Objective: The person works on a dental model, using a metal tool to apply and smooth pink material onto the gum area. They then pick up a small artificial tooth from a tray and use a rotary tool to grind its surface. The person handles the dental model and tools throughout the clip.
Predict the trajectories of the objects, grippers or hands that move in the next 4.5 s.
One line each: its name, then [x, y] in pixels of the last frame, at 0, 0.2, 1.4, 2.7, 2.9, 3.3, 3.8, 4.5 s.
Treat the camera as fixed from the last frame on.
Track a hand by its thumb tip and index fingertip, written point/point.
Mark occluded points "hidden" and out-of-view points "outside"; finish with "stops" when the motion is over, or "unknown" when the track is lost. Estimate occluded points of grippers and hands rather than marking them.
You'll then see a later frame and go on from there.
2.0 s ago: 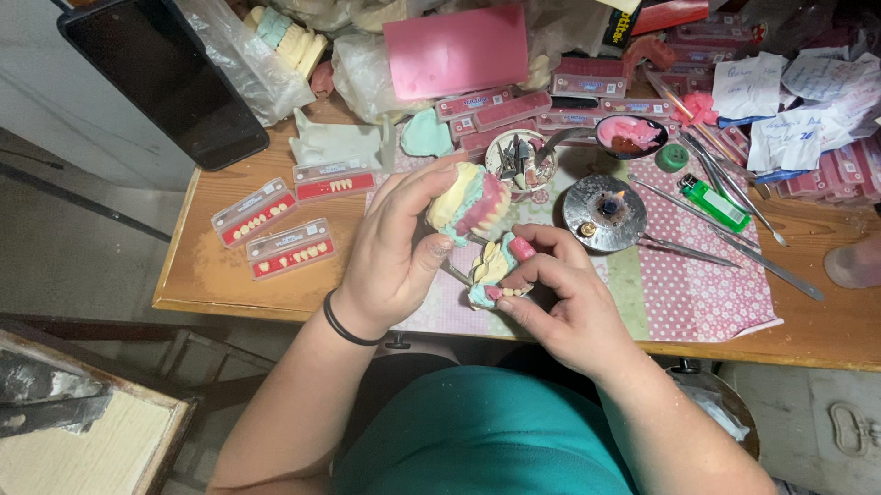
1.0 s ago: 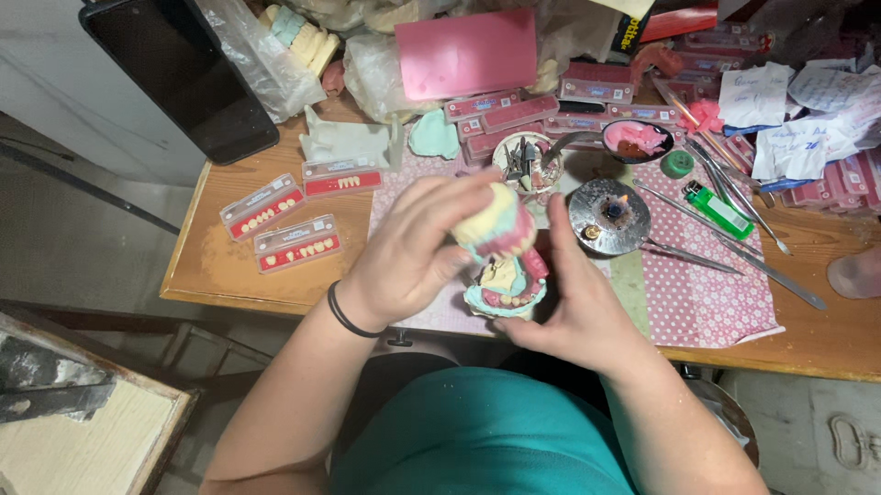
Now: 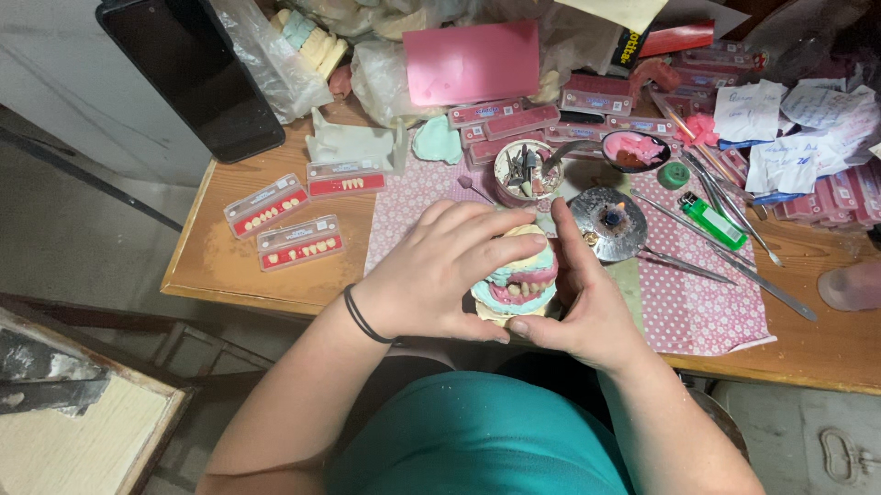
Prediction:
dental model on brass articulator: [513, 278] [510, 275] [479, 266] stops
clear and red tray of molar teeth: [267, 206] [267, 206] [267, 206] [269, 235] [270, 236] [266, 233] [276, 224] [282, 221]
left hand: [512, 340]/[537, 243] [512, 317]/[533, 243] [179, 235]/[183, 206] [255, 243]/[252, 244] [257, 244]/[247, 250] [245, 256]/[254, 247] [270, 246]/[263, 235] [276, 241]/[270, 234]
right hand: [514, 323]/[557, 203] [510, 315]/[555, 203] [470, 334]/[474, 347] [285, 356]/[265, 244] [281, 359]/[264, 246] [278, 349]/[268, 239] [277, 337]/[278, 231] [277, 333]/[279, 227]

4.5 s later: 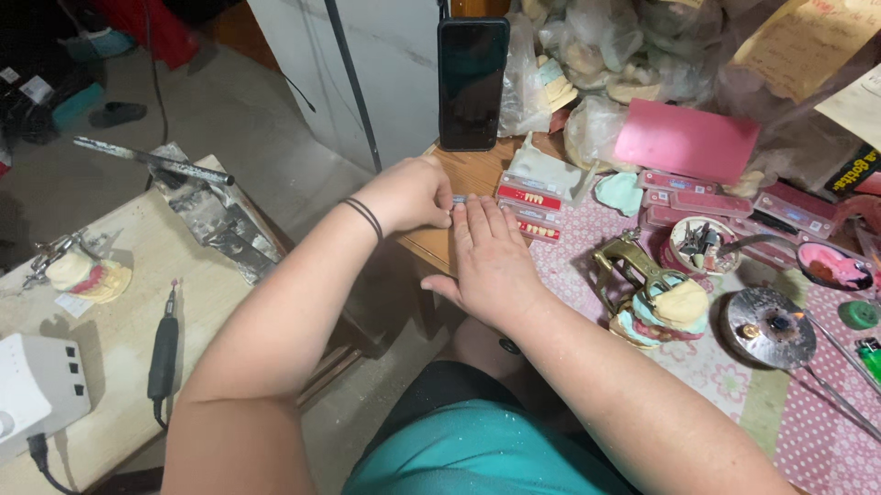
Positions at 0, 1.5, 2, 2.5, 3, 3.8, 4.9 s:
small artificial tooth: hidden hidden [146, 382] hidden hidden [191, 357] [218, 377]
black rotary tool handpiece: [164, 352] [164, 352] [164, 352] [164, 352] [250, 323] [302, 348] [298, 351]
clear and red tray of molar teeth: [465, 205] [382, 232] stops
left hand: [450, 219]/[448, 212] [350, 336]/[346, 336] [152, 384]/[146, 380] [187, 380]/[190, 375] [169, 397]/[162, 387] [193, 363]/[191, 358] [221, 378]/[213, 372]
right hand: [423, 288]/[463, 209] [359, 322]/[360, 322] [181, 390]/[146, 385] [208, 358]/[202, 333] [197, 310]/[204, 340] [240, 356]/[236, 356] [238, 379]/[259, 371]

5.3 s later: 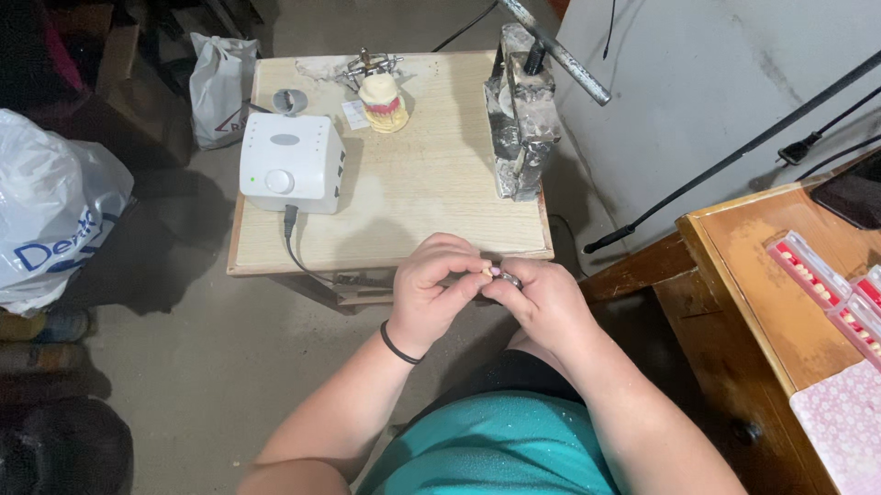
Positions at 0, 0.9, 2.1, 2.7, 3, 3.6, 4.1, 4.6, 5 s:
right hand: [480, 280]/[509, 292] [482, 280]/[503, 285] [491, 280]/[515, 287] [497, 273]/[519, 296] [496, 274]/[517, 293] [496, 272]/[515, 293] [497, 271]/[518, 294] [494, 282]/[519, 291] [496, 281]/[518, 290]

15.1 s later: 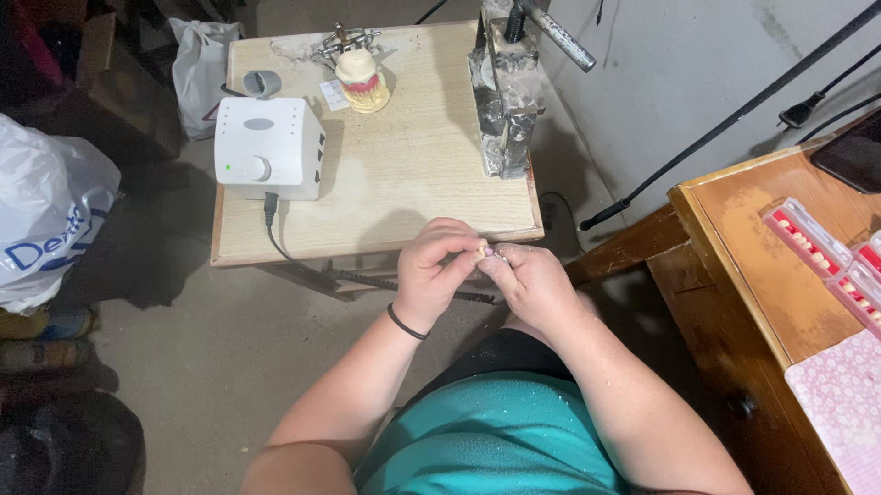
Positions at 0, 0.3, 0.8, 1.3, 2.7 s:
right hand: [480, 252]/[502, 277] [483, 258]/[503, 275] [483, 263]/[504, 268] [486, 264]/[511, 272] [487, 263]/[497, 255]

